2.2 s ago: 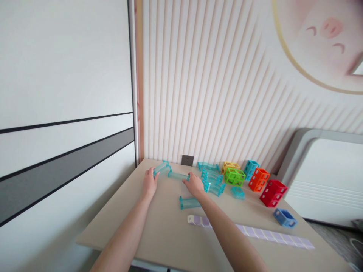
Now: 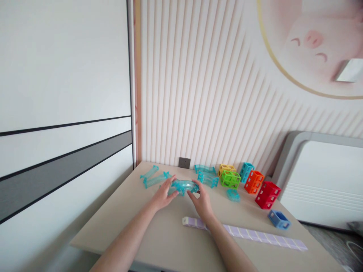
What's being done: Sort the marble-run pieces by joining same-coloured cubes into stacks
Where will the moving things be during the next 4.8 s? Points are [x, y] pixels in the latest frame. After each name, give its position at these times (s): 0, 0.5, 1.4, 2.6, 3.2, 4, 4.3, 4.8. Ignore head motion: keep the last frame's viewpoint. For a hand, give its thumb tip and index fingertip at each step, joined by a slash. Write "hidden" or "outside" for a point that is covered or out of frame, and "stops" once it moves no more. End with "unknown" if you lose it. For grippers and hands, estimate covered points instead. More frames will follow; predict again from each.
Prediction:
curved clear teal tube: [149, 172] [149, 172] [142, 174] stops
straight clear teal tube: [156, 181] [158, 173] [151, 172] stops
clear teal tube: [185, 187] [174, 179] [169, 182] stops
curved clear teal tube: [208, 178] [208, 178] [208, 178] [173, 172] [168, 175] stops
curved clear teal tube: [209, 182] [209, 182] [209, 182] [209, 182] [209, 182] [181, 171] stops
left hand: [175, 190]/[176, 176] [156, 174]/[156, 171] [142, 176]/[139, 175] [164, 181]/[166, 178] [165, 181]/[166, 179] stops
right hand: [190, 190]/[192, 181] [179, 181]/[179, 175] [174, 186]/[173, 175] [178, 173]/[181, 166] [178, 174]/[179, 170] [190, 174]/[191, 172] [179, 171]/[182, 167] [224, 176]/[232, 172]

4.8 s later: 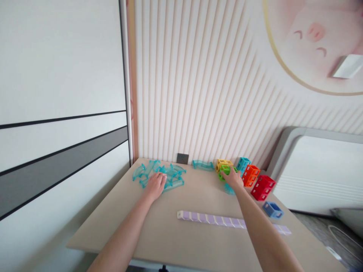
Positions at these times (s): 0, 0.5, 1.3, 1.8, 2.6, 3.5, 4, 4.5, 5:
green cube: [230, 174] [203, 171] [192, 181] [199, 180] [200, 180] [199, 178] [197, 180] [198, 179] [182, 166]
green cube: [228, 170] [202, 174] [194, 193] [201, 191] [199, 187] [199, 191] [199, 191] [199, 190] hidden
green cube: [223, 175] [192, 171] [179, 185] [184, 183] [188, 173] [188, 172] [181, 169] [175, 165] [150, 186]
green cube: [223, 170] [192, 174] [184, 198] [188, 195] [190, 183] [190, 187] [181, 182] [178, 179] [143, 198]
left hand: [165, 177]/[167, 177] [182, 188]/[180, 172] [179, 188]/[179, 176] [186, 187]/[182, 178] [186, 170]/[184, 170] [189, 169]/[186, 171] [183, 167]/[178, 170] [175, 160]/[171, 164] [150, 185]/[143, 177]
right hand: [222, 171]/[230, 167] [202, 174]/[204, 168] [197, 183]/[191, 181] [202, 181]/[196, 180] [195, 188]/[199, 177] [194, 187]/[199, 177] [192, 190]/[198, 177] [193, 186]/[198, 175] [182, 172]/[181, 163]

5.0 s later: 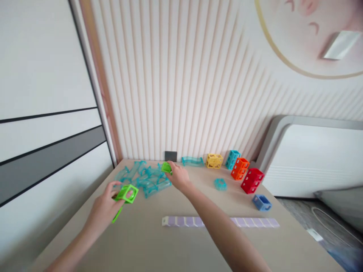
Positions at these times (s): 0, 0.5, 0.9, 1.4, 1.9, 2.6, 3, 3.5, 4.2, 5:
green cube: [166, 167] [152, 162] stops
green cube: hidden hidden hidden hidden [157, 160] [158, 164] [154, 170] stops
green cube: [128, 194] [125, 202] [126, 200] [130, 197] [131, 198] [131, 196] [131, 197] [131, 198] [175, 179] [176, 179]
green cube: [118, 211] hidden hidden hidden hidden hidden hidden [116, 220] [96, 201] [98, 212]
clear teal square piece: [220, 184] [220, 184] [220, 184] [220, 184] [220, 184] [220, 184] [220, 184] [220, 184] [220, 184] [208, 181]
left hand: [128, 193]/[121, 185] [128, 199]/[124, 197] [129, 196]/[125, 197] [134, 194]/[131, 194] [135, 193]/[133, 193] [134, 192]/[133, 192] [135, 192]/[133, 193] [132, 199]/[136, 192] [111, 186]/[113, 186] [163, 197]/[168, 193]
right hand: [167, 173]/[167, 164] [157, 163]/[153, 157] [158, 162]/[151, 159] [159, 165]/[157, 163] [158, 170]/[154, 171] [160, 173]/[155, 175] [157, 172]/[153, 173] [130, 211]/[124, 193] [175, 178]/[174, 173] [207, 182]/[208, 175]

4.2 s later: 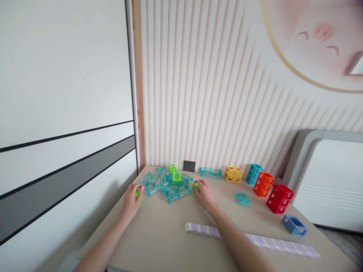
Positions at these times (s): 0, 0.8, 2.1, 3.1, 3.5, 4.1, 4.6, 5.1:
clear teal square piece: [243, 199] [229, 194] hidden [190, 206] stops
red cube: [275, 206] [275, 206] [275, 206] [190, 195] [169, 184] [161, 187] [157, 194] [157, 194]
red cube: [280, 199] [280, 199] [280, 199] [197, 190] [204, 195] [199, 199] [185, 207] [158, 165]
red cube: [284, 192] [284, 192] [284, 192] [203, 184] [211, 199] [202, 195] [193, 208] [186, 187]
left hand: [143, 186]/[143, 188] [187, 203]/[191, 199] [161, 175]/[161, 169] [192, 202]/[189, 183] [171, 185]/[170, 174] [164, 182]/[158, 174] [191, 216]/[194, 198] [161, 167]/[159, 165]
right hand: [195, 186]/[193, 181] [227, 194]/[228, 187] [213, 195]/[210, 184] [199, 192]/[207, 177] [203, 202]/[211, 188] [198, 205]/[204, 190] [191, 214]/[190, 196] [184, 194]/[181, 184]

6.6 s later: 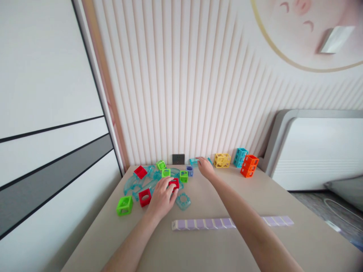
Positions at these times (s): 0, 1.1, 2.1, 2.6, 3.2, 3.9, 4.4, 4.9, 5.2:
purple and white snake puzzle: [231, 223] [231, 223] [231, 223] [225, 231] [207, 187] [204, 180] [200, 176] [193, 176] [198, 173]
wavy clear teal tubes: [200, 162] [177, 174] [180, 169] stops
left hand: [176, 189]/[177, 188] [173, 182]/[172, 183] [161, 180]/[161, 175] [185, 254]/[192, 247] [178, 191]/[178, 189] [185, 191]/[187, 189] [181, 187]/[183, 183] [178, 184]/[178, 176] [181, 186]/[182, 178]
right hand: [198, 163]/[195, 159] [182, 182]/[181, 181] [207, 227]/[197, 210] [226, 239]/[221, 231] [195, 192]/[204, 189] [210, 180]/[209, 170] [206, 180]/[206, 176] [200, 187]/[199, 187] [207, 184]/[205, 181]

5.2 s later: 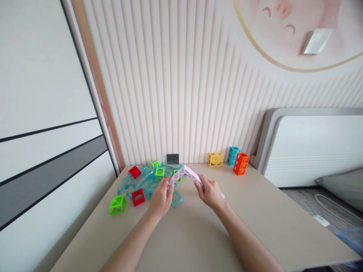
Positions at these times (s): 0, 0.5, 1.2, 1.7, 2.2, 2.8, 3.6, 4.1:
purple and white snake puzzle: [189, 172] [192, 169] [190, 176] [190, 173] [188, 181] [187, 180] [185, 193] [184, 196]
left hand: [171, 184]/[173, 177] [172, 185]/[175, 189] [175, 192]/[175, 193] [177, 193]/[175, 199] [185, 206]/[185, 203] [179, 188]/[174, 187] [170, 188]/[181, 181] [177, 191]/[176, 173]
right hand: [196, 182]/[195, 179] [198, 177]/[196, 174] [197, 179]/[199, 185] [198, 180]/[197, 178] [192, 186]/[190, 183] [190, 187]/[192, 185] [185, 196]/[192, 196] [183, 203]/[190, 201]

